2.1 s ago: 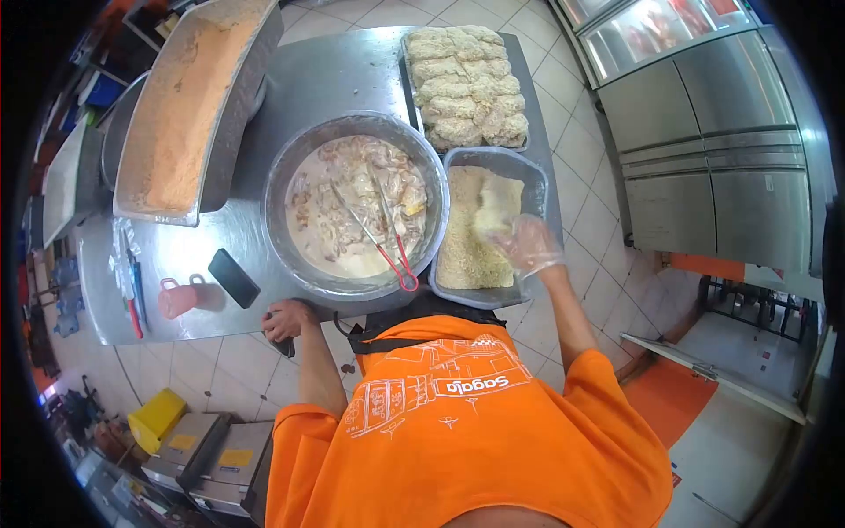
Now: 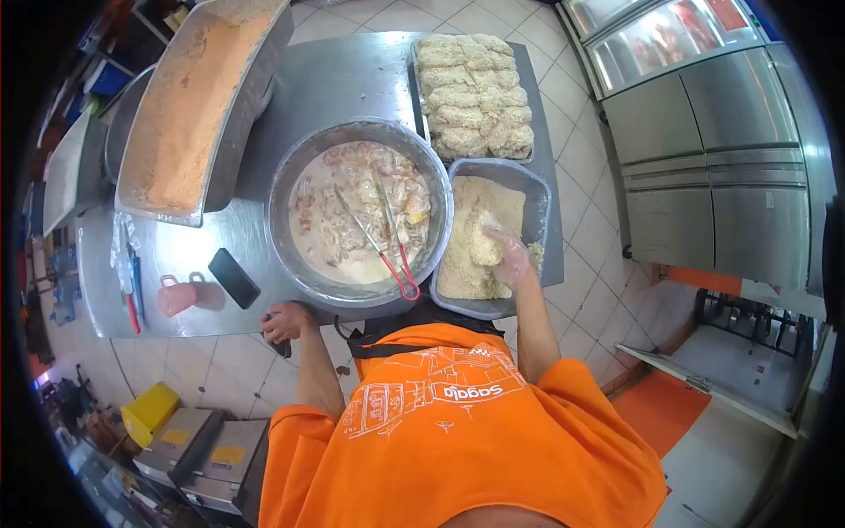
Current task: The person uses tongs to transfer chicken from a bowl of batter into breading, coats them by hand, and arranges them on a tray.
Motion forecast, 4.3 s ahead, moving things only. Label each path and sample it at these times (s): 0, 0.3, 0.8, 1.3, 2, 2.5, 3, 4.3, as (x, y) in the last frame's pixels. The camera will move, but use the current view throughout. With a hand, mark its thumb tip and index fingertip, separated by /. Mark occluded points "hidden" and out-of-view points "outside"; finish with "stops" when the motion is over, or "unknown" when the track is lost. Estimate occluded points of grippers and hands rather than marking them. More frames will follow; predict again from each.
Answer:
chicken piece: (486, 242) (488, 250) hidden hidden (486, 229) (497, 235) (503, 229) (494, 237)
right hand: (489, 241)/(484, 229) (490, 244)/(498, 243) (501, 208)/(513, 204) (473, 219)/(490, 205) (481, 239)/(493, 224) (494, 236)/(494, 232) (516, 217)/(504, 215) (495, 220)/(504, 216)

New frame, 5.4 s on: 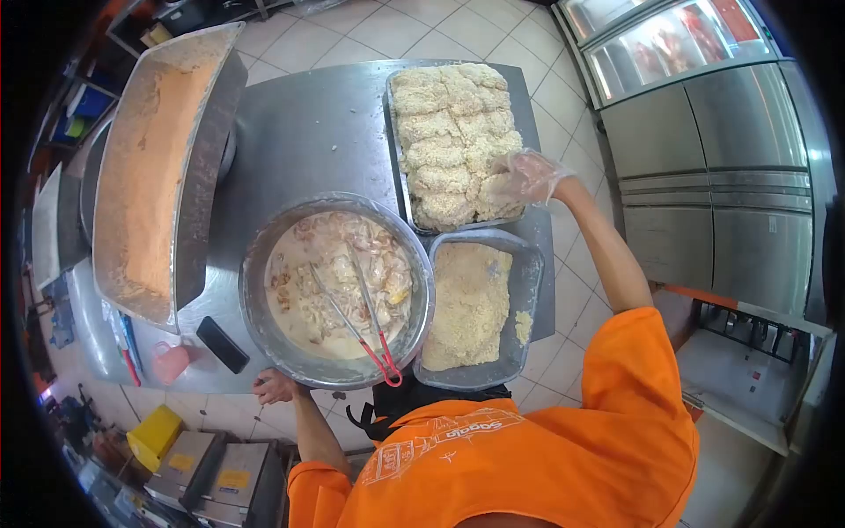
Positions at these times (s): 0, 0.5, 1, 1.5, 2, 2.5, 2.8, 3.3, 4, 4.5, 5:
metal tongs with red handle: (364, 322) (364, 322) (364, 322) (359, 312) (357, 268) (401, 290) (397, 320) (403, 308) (433, 306) (390, 344) (391, 336)
right hand: (495, 193)/(503, 174) (482, 164)/(487, 134) (508, 275)/(502, 265) (372, 357)/(377, 334) (361, 304)/(375, 286) (397, 337)/(419, 315) (413, 350)/(416, 347) (414, 343)/(428, 330) (453, 352)/(461, 327) (411, 374)/(406, 369) (411, 357)/(417, 351)

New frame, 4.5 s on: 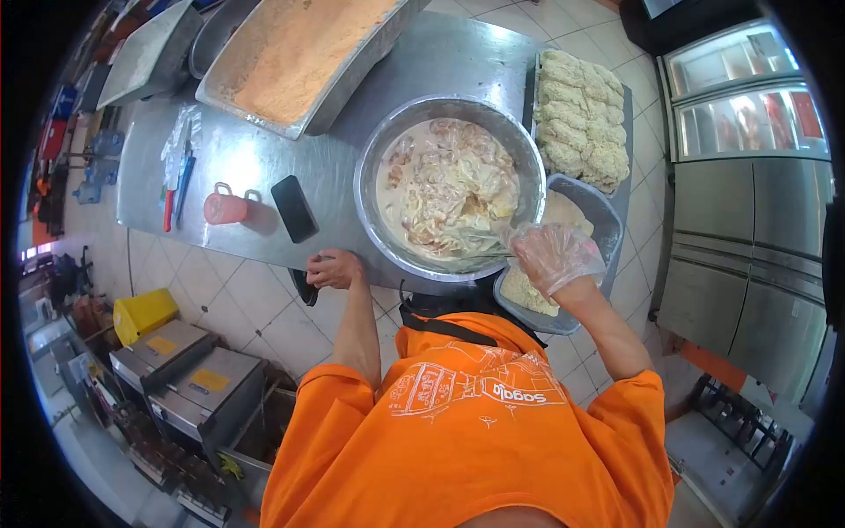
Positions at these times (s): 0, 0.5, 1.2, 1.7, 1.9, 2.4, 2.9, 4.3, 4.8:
metal tongs with red handle: (491, 244) (483, 247) (537, 231) (631, 281) (584, 264) (490, 230) (479, 239) stops
chicken piece: hidden (449, 242) (488, 209) (594, 238) (560, 240) (559, 238) (559, 238) hidden hidden
right hand: (526, 254)/(521, 250) (516, 253)/(520, 252) (568, 251)/(567, 237) (651, 305)/(657, 286) (615, 295)/(624, 272) (516, 250)/(532, 219) (558, 280)/(550, 281) (555, 224)/(577, 211) (571, 232)/(588, 229)

